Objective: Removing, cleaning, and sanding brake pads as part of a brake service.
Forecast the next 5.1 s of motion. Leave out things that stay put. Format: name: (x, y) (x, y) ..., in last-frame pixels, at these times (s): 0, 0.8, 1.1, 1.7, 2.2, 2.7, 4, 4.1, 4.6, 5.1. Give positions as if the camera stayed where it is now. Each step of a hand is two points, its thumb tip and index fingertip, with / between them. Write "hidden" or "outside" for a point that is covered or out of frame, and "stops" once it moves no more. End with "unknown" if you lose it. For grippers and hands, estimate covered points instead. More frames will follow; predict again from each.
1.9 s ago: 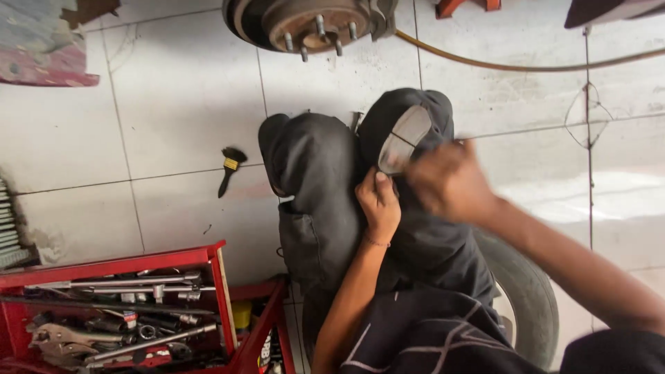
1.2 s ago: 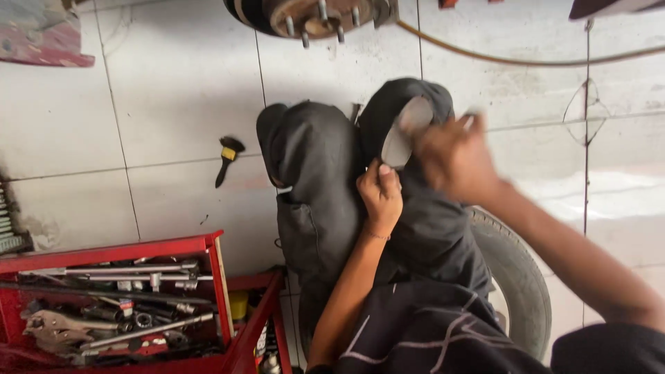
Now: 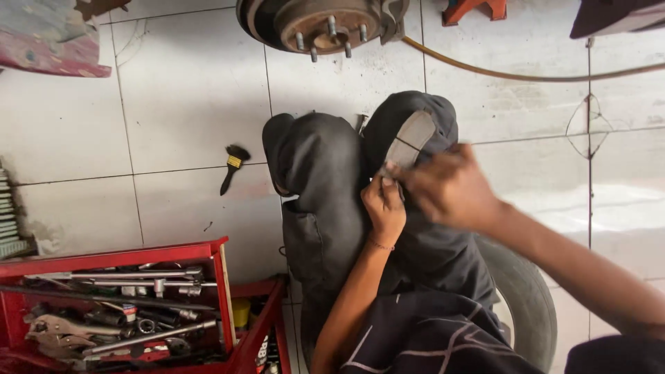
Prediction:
small piece of sandpaper: (387, 167) (388, 172) (398, 154) (419, 117) (410, 137) hidden hidden (411, 103) (394, 138) (378, 173)
right hand: (425, 176)/(406, 156) (428, 181)/(402, 158) (428, 171)/(407, 145) (434, 165)/(417, 140) (426, 166)/(408, 143) (429, 164)/(410, 138) (424, 165)/(411, 154) (429, 156)/(422, 149) (424, 161)/(407, 140) (417, 179)/(402, 168)

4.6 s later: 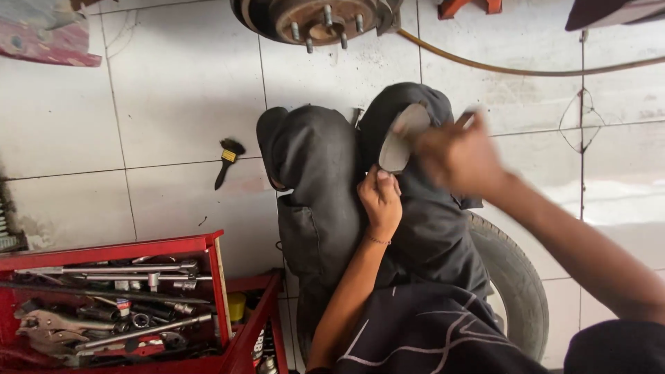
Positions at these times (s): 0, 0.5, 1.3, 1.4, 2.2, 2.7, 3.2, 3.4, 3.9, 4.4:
small piece of sandpaper: (393, 133) (376, 168) (381, 158) (397, 132) (387, 154) (380, 168) (398, 120) (406, 99) hidden hidden
left hand: (384, 168)/(392, 182) (382, 167)/(389, 166) (385, 167)/(392, 178) stops
right hand: (422, 156)/(405, 135) (415, 175)/(401, 163) (415, 161)/(398, 148) (420, 149)/(402, 133) (416, 172)/(393, 153) (415, 174)/(399, 159) (417, 161)/(400, 141) (424, 149)/(404, 125) (422, 155)/(405, 138) (427, 164)/(410, 147)

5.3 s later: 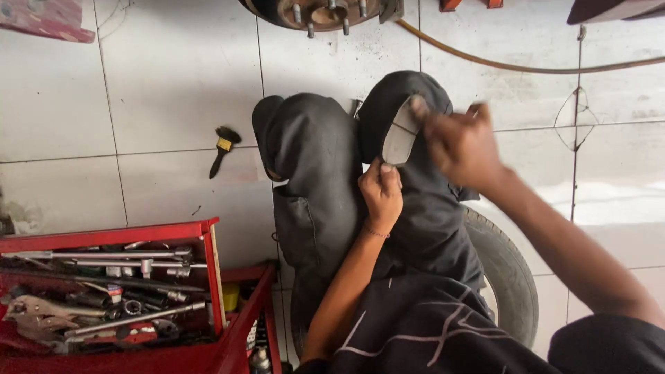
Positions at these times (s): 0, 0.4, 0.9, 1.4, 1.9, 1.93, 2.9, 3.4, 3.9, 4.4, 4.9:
small piece of sandpaper: (415, 103) (387, 161) (399, 142) (407, 134) (426, 104) (422, 109) (417, 125) (412, 98) (422, 98) (412, 120) (411, 100)
left hand: (388, 168)/(394, 181) (383, 162)/(392, 173) (381, 160)/(389, 175) (397, 148)/(395, 148) (402, 142)/(396, 158) (402, 142)/(397, 158) (396, 141)/(389, 157) stops
right hand: (430, 152)/(415, 130) (425, 172)/(404, 145) (432, 155)/(410, 126) (426, 156)/(410, 129) (435, 137)/(426, 109) (434, 140)/(425, 112) (430, 139)/(421, 112) (425, 126)/(415, 100) (426, 119)/(415, 95) (425, 133)/(416, 106) (424, 126)/(414, 103)

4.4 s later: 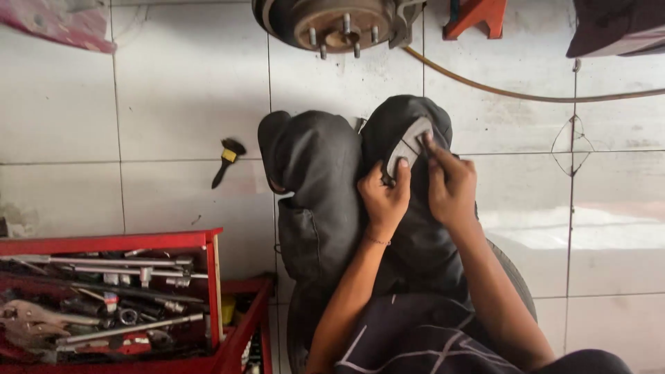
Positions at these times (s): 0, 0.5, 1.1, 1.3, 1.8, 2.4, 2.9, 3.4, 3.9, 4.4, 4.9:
small piece of sandpaper: (422, 139) (421, 120) (426, 111) (429, 146) (459, 137) (433, 116) (421, 123) (393, 162) (399, 160) (410, 131) (414, 113)
left hand: (402, 155)/(395, 170) (401, 158)/(394, 175) (402, 158)/(395, 174) (400, 158)/(395, 175) (390, 170)/(402, 173) (394, 167)/(400, 180) (389, 163)/(398, 180) (377, 164)/(386, 185) (382, 170)/(391, 188) stops
right hand: (434, 153)/(427, 125) (434, 146)/(425, 122) (436, 142)/(430, 118) (440, 169)/(433, 145) (468, 165)/(463, 136) (443, 138)/(441, 108) (431, 146)/(422, 122) (418, 171)/(402, 148) (423, 170)/(410, 156) (426, 166)/(414, 154) (432, 156)/(416, 142)

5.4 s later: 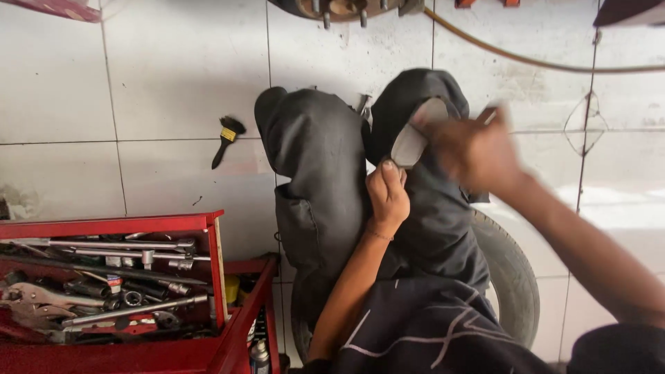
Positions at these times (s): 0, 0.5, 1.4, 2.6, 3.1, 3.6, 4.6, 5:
small piece of sandpaper: (418, 121) (395, 159) (422, 123) (413, 143) (422, 123) (433, 109) (397, 153) (435, 93)
right hand: (440, 141)/(417, 120) (436, 165)/(412, 146) (443, 156)/(421, 131) (435, 172)/(415, 146) (442, 160)/(422, 132) (445, 156)/(425, 124) (431, 163)/(410, 142) (448, 141)/(428, 111)

